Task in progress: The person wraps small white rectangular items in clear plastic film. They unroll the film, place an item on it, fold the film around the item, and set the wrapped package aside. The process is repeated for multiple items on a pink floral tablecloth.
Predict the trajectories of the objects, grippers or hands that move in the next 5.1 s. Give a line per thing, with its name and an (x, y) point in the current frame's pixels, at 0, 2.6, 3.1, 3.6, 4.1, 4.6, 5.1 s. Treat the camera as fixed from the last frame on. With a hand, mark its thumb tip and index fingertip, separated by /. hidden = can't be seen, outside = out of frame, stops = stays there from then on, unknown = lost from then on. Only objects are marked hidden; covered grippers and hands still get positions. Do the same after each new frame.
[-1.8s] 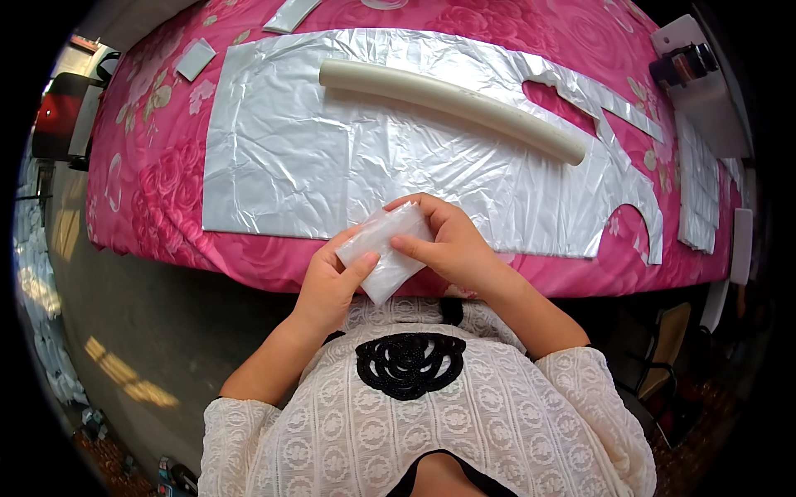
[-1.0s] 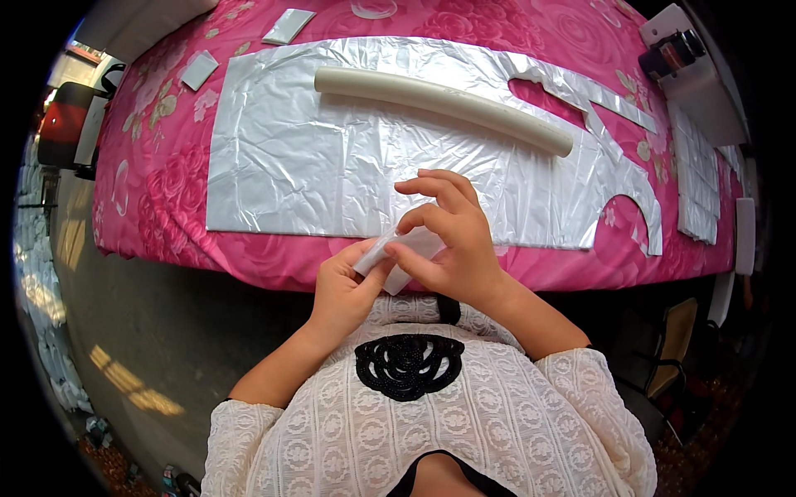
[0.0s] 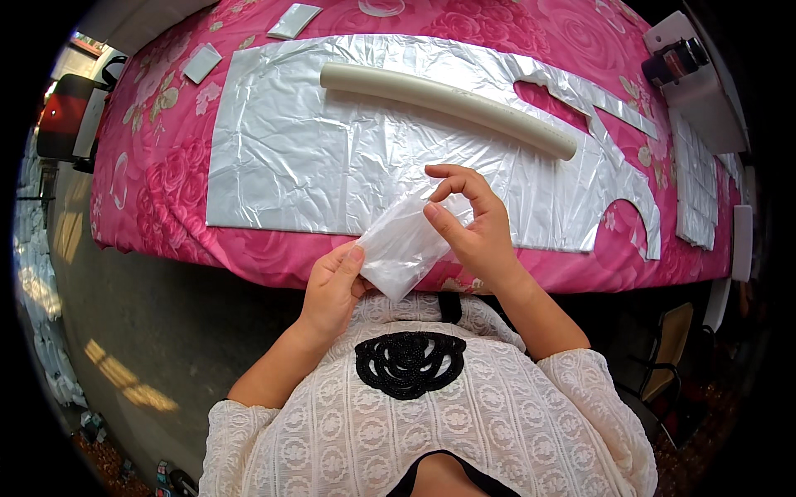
off-white plastic tube: (451, 99) (451, 99) (451, 99) (465, 170) (488, 174) (495, 178) (504, 181)
small folded white plastic packet: (403, 245) (176, 141) stops
thin translucent plastic apron sheet: (398, 149) (398, 149) (398, 149) (398, 149) (398, 149) (442, 140) (500, 182)
right hand: (423, 217)/(430, 199) (459, 271)/(460, 262) (472, 135)/(478, 108) (469, 193)/(485, 171) (591, 177)/(596, 164) (631, 196)/(632, 193) (462, 279)/(452, 241)

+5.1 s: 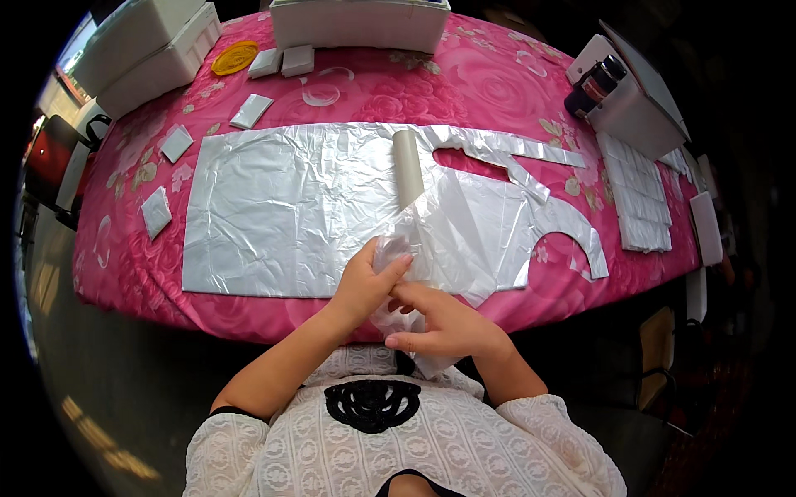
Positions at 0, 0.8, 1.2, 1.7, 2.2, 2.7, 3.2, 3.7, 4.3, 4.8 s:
thin translucent plastic apron sheet: (438, 242) (422, 255) (425, 250) (419, 250) (453, 237) (425, 242) (422, 243) (413, 255) (391, 238) (375, 227)
left hand: (405, 259)/(401, 244) (354, 254)/(353, 239) (386, 296)/(380, 282) (366, 282)/(367, 281) (330, 275)/(331, 274) (387, 298)/(364, 287) (382, 292)/(368, 294) (336, 270)/(333, 276) (278, 242)/(271, 237) (222, 219)/(219, 213)
right hand: (395, 325)/(384, 294) (387, 297)/(393, 290) (386, 295)/(393, 281) (384, 315)/(379, 280) (571, 230)/(587, 217) (379, 314)/(382, 293) (382, 305)/(385, 304) (469, 245)/(469, 247) (441, 288)/(458, 262) (408, 326)/(448, 268)

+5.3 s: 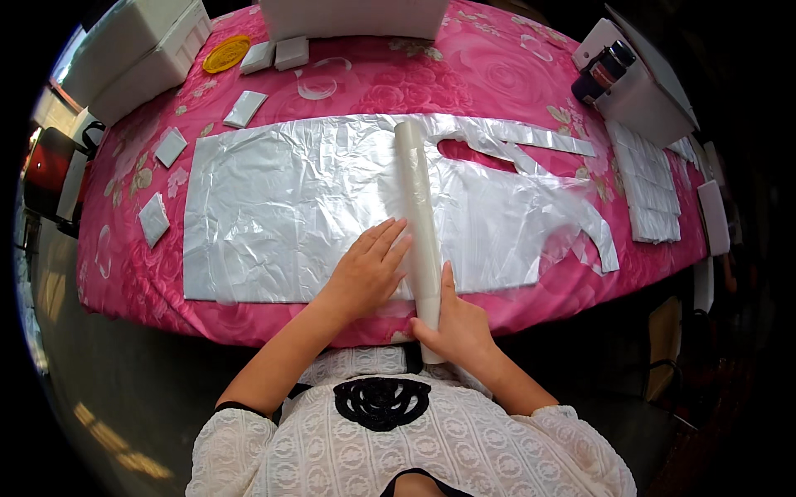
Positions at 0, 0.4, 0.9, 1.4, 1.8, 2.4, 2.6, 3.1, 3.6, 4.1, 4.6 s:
right hand: (416, 323)/(456, 266) (416, 319)/(452, 268) (420, 197)/(426, 181) (415, 140)/(419, 126) (420, 136)/(414, 138) (331, 306)/(301, 223) (332, 317)/(303, 226) (534, 139)/(507, 136) (467, 197)/(494, 188) (451, 263)/(457, 234) (451, 268)/(426, 244)

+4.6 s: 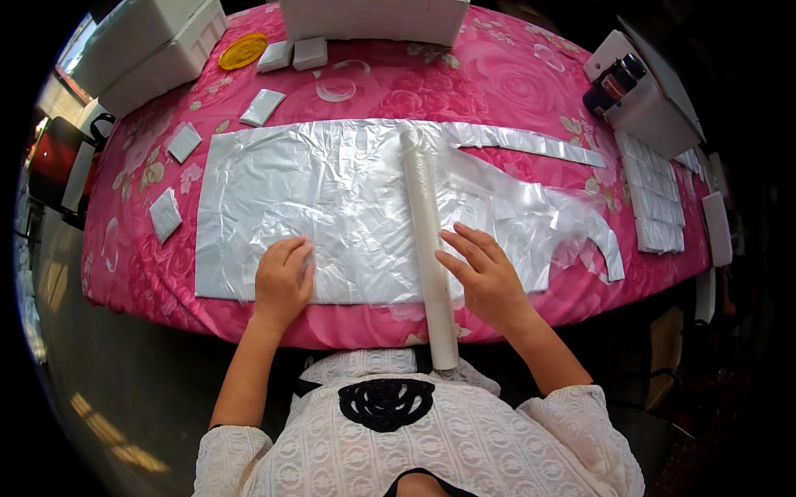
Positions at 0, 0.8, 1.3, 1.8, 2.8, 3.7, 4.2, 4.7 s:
off-white plastic tube: (429, 245) (337, 230) (296, 243) (281, 247) (380, 156) (317, 182) (299, 187) (305, 193)
thin translucent plastic apron sheet: (410, 219) (330, 199) (295, 195) (278, 192) (388, 112) (345, 125) (334, 131) (336, 143)
left hand: (307, 267)/(307, 248) (246, 260)/(250, 241) (274, 324)/(266, 300) (298, 351)/(277, 321) (347, 317)/(334, 294) (342, 321)/(334, 301) (333, 316)/(328, 296) (337, 331)/(339, 305)
right hand: (465, 273)/(443, 249) (288, 287)/(267, 271) (258, 270)/(254, 249) (257, 261)/(244, 236) (332, 195)/(324, 183) (326, 255)/(319, 209) (333, 267)/(327, 254) (335, 274)/(324, 255)

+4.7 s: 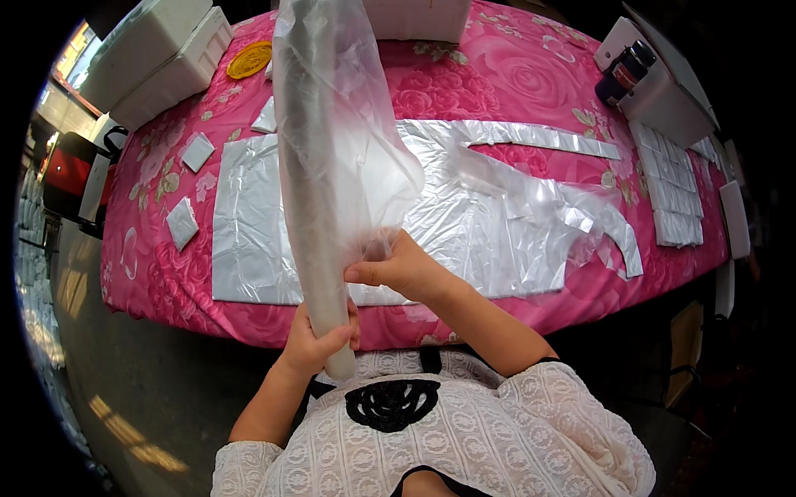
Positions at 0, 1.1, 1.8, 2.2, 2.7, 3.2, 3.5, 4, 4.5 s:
off-white plastic tube: (313, 199) (325, 211) (317, 200) (314, 206) (331, 206) (325, 225) (390, 244) (358, 288) (360, 292)
thin translucent plastic apron sheet: (338, 149) (355, 143) (316, 145) (314, 157) (330, 156) (328, 176) (439, 194) (387, 251) (393, 252)
left hand: (349, 333)/(351, 308) (288, 306)/(359, 315) (347, 292)/(335, 275) (340, 298)/(343, 286) (341, 299)/(363, 293) (329, 281)/(339, 281) (358, 315)/(351, 287) (345, 336)/(336, 321) (346, 343)/(338, 331)
right hand: (345, 278)/(334, 259) (344, 287)/(335, 281) (336, 258)/(336, 239) (338, 266)/(334, 232) (338, 289)/(334, 273) (347, 276)/(347, 234) (319, 338)/(307, 310) (403, 190)/(417, 167) (431, 177)/(440, 186)

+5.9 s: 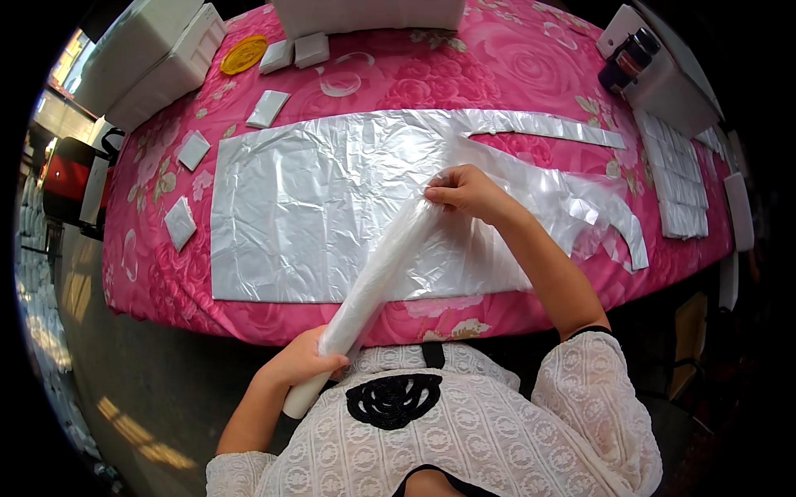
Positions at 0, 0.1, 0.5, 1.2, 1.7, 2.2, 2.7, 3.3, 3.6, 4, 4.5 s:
off-white plastic tube: (359, 304) (358, 305) (326, 342) (399, 248) (411, 237) (406, 234) (472, 162) (399, 168) (399, 167) (396, 198) (396, 198)
thin translucent plastic apron sheet: (386, 267) (388, 261) (462, 220) (419, 229) (425, 215) (426, 214) (421, 229) (420, 234) (417, 233) stops
left hand: (348, 364)/(350, 345) (346, 367)/(350, 346) (289, 390)/(298, 365) (369, 267)/(390, 252) (408, 336)/(413, 277) (415, 341)/(420, 282) (418, 342)/(427, 288) (421, 344)/(434, 294) (398, 344)/(425, 315) (402, 327)/(418, 308) (392, 318)/(403, 271)
right hand: (426, 193)/(426, 196) (433, 184)/(434, 187) (528, 141)/(526, 143) (449, 158)/(448, 157) (455, 152)/(461, 138) (438, 271)/(439, 233) (489, 210)/(500, 181) (422, 185)/(413, 155) (428, 187)/(414, 158) (445, 281)/(407, 265) (431, 295)/(417, 269)

